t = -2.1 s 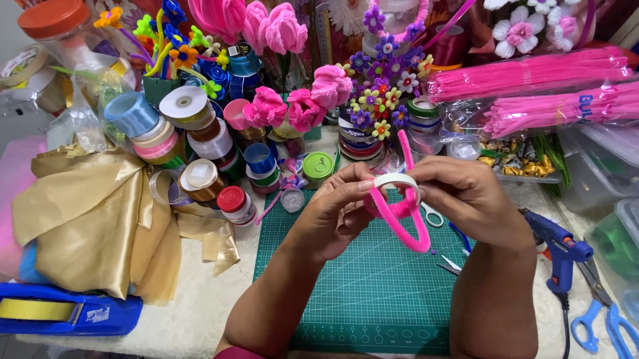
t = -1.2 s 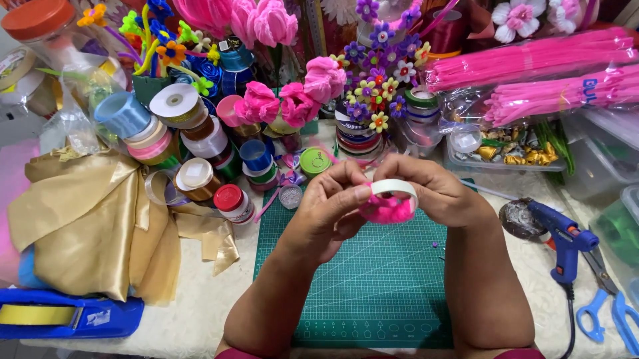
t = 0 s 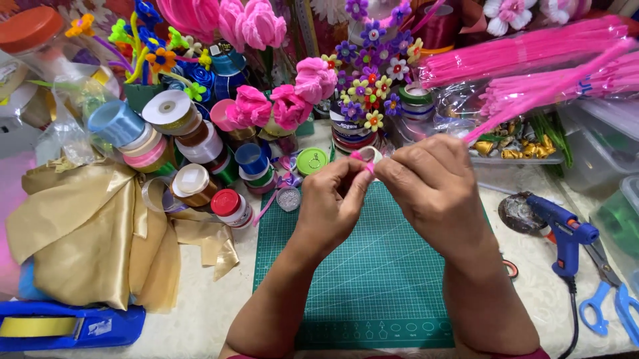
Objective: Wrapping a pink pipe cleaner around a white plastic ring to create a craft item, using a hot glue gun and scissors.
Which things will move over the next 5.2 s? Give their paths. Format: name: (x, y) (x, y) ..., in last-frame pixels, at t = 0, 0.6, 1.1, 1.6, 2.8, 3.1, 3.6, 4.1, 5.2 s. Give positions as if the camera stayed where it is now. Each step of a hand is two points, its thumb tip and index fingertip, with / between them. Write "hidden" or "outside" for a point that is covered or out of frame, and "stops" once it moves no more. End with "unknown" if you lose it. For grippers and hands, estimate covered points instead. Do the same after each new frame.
white plastic ring: (367, 158) (359, 146) (315, 143) (338, 149) (370, 184) (369, 184) (370, 183) (394, 215) (364, 149)
pink pipe cleaner: (489, 126) (357, 159) (348, 154) (392, 156) (404, 173) (393, 182) (371, 198) (388, 207) (370, 163)
left hand: (370, 172)/(372, 173) (340, 156)/(352, 161) (296, 146)/(304, 149) (316, 150)/(312, 152) (347, 173)/(347, 175) (344, 173)/(345, 175) (348, 169)/(348, 173) (378, 206)/(380, 203) (358, 160)/(368, 172)
right hand: (379, 168)/(378, 166) (370, 158)/(358, 155) (390, 153)/(381, 149) (438, 170)/(453, 163) (411, 188)/(387, 149) (392, 177)/(375, 173) (381, 146)/(364, 134) (387, 197)/(382, 204) (380, 165)/(379, 160)

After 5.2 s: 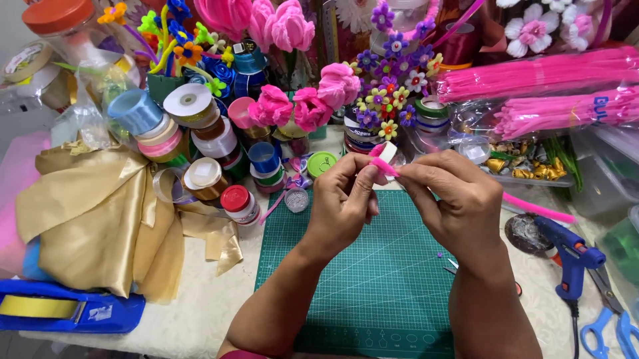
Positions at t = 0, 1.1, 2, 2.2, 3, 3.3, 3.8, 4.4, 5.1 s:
white plastic ring: (383, 157) (338, 137) (385, 167) (380, 173) (394, 189) (397, 192) (394, 189) (418, 223) (424, 201)
pink pipe cleaner: (388, 171) (371, 167) (415, 167) (409, 163) (415, 206) (419, 208) (391, 201) (415, 213) (411, 210)
left hand: (377, 167)/(386, 179) (313, 152)/(324, 152) (367, 169)/(372, 180) (361, 172)/(361, 186) (365, 183)/(371, 191) (368, 184)/(380, 191) (365, 180)/(376, 193) (403, 223)/(403, 227) (401, 208)/(414, 224)
right hand: (398, 174)/(399, 168) (421, 189)/(417, 184) (430, 196)/(449, 198) (403, 179)/(413, 173) (394, 208)/(395, 188) (392, 207)/(393, 197) (385, 150)/(385, 152) (423, 197)/(403, 220) (412, 180)/(403, 190)

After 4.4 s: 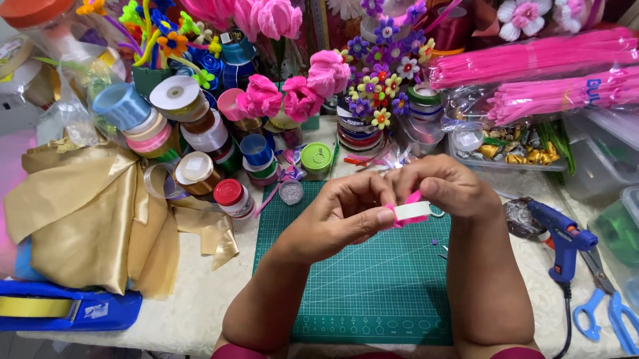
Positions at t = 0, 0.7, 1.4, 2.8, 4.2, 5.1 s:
white plastic ring: (410, 211) (416, 189) (402, 195) (368, 145) (371, 147) (388, 154)
pink pipe cleaner: (407, 202) (404, 199) (390, 195) (365, 157) (385, 188) (383, 144)
left hand: (395, 212)/(396, 216) (394, 197)/(407, 214) (381, 195)/(396, 214) (343, 150)/(358, 150) (351, 163)/(360, 166) (392, 177)/(390, 176)
right hand: (415, 185)/(396, 209) (404, 169)/(396, 180) (399, 171)/(393, 176) (377, 157)/(374, 158) (413, 168)/(407, 163) (423, 158)/(407, 125)

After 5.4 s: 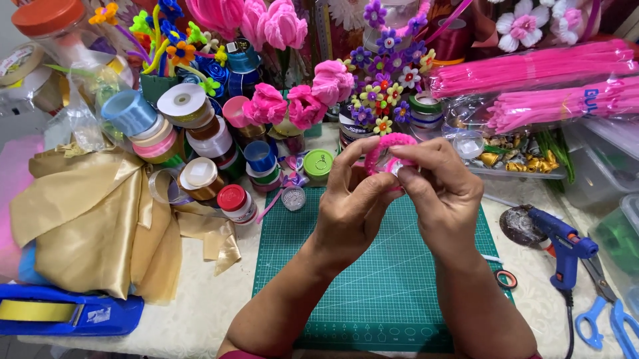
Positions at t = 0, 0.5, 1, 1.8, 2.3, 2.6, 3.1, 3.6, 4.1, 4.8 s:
white plastic ring: (392, 160) (415, 170) (423, 174) (352, 131) (361, 137) (365, 142) (380, 147) (390, 150) (378, 157) (383, 151)
pink pipe cleaner: (390, 150) (420, 158) (461, 174) (351, 189) (371, 171) (381, 168) (377, 166) (389, 171) (380, 171) (381, 165)
left hand: (396, 183)/(398, 182) (418, 183)/(416, 185) (422, 195)/(417, 196) (349, 153)/(353, 143) (341, 155)/(351, 159) (343, 154)/(356, 157) (371, 163)/(380, 161) (389, 179)/(397, 169) (379, 177)/(382, 168) (377, 171)/(380, 167)
right hand: (401, 165)/(396, 145) (447, 142)/(443, 138) (509, 146)/(509, 143) (354, 272)/(337, 267) (450, 184)/(442, 186) (451, 155)/(447, 151) (378, 175)/(382, 166) (397, 166)/(399, 163) (385, 169)/(389, 167) (387, 163)/(389, 161)

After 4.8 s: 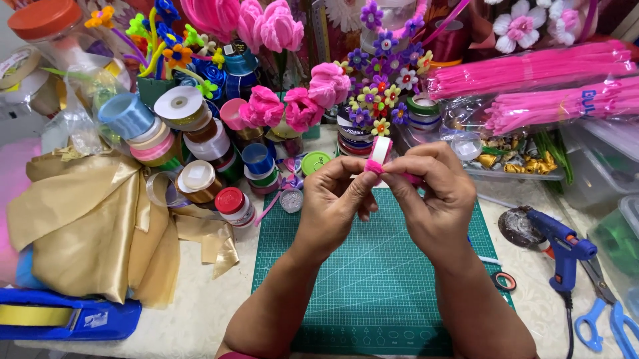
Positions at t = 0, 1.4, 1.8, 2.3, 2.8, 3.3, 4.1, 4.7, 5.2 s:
white plastic ring: (379, 154) (385, 162) (387, 176) (384, 169) (384, 173) (392, 182) (397, 230) (392, 217) (402, 219)
pink pipe cleaner: (377, 169) (375, 177) (375, 188) (373, 165) (369, 175) (402, 222) (386, 255) (400, 192) (399, 201)
left hand: (374, 174)/(377, 170) (369, 177)/(375, 180) (376, 191)/(379, 193) (377, 181)/(366, 162) (376, 179)/(369, 161) (385, 181)/(382, 165) (392, 219)/(387, 197) (383, 198)/(385, 190) (390, 210)/(392, 212)
right hand: (384, 166)/(386, 164) (380, 184)/(390, 170) (386, 190)/(390, 147) (379, 176)/(393, 149) (391, 176)/(396, 157) (388, 181)/(396, 183) (393, 229)/(392, 232) (401, 191)/(394, 190) (402, 192)/(399, 189)

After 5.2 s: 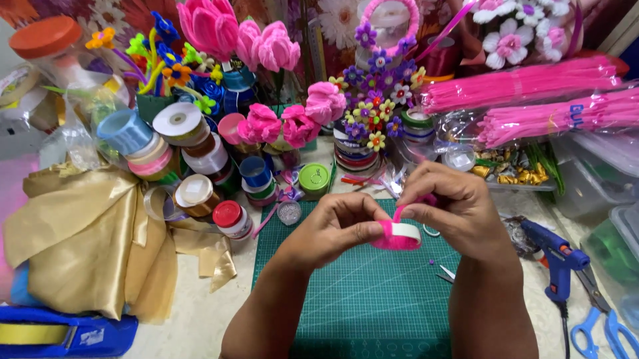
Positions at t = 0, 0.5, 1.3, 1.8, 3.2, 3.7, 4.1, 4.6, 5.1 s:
white plastic ring: (398, 235) (380, 196) (377, 172) (370, 177) (390, 192) (387, 198) (397, 200) (379, 204) (393, 209)
pink pipe cleaner: (395, 217) (383, 197) (373, 188) (377, 199) (375, 197) (372, 202) (385, 205) (381, 176) (395, 188)
left hand: (387, 227)/(389, 228) (386, 203)/(386, 202) (364, 185)/(377, 189) (380, 205)/(373, 193) (376, 200)/(376, 180) (377, 195)/(376, 183) (384, 199)/(386, 183) (371, 196)/(368, 175) (383, 203)/(381, 182)
right hand: (398, 209)/(395, 206) (388, 183)/(385, 187) (378, 189)/(381, 184) (389, 198)/(382, 197) (379, 198)/(384, 192) (382, 198)/(388, 194) (394, 195)/(387, 201) (388, 209)/(377, 169) (420, 171)/(406, 157)

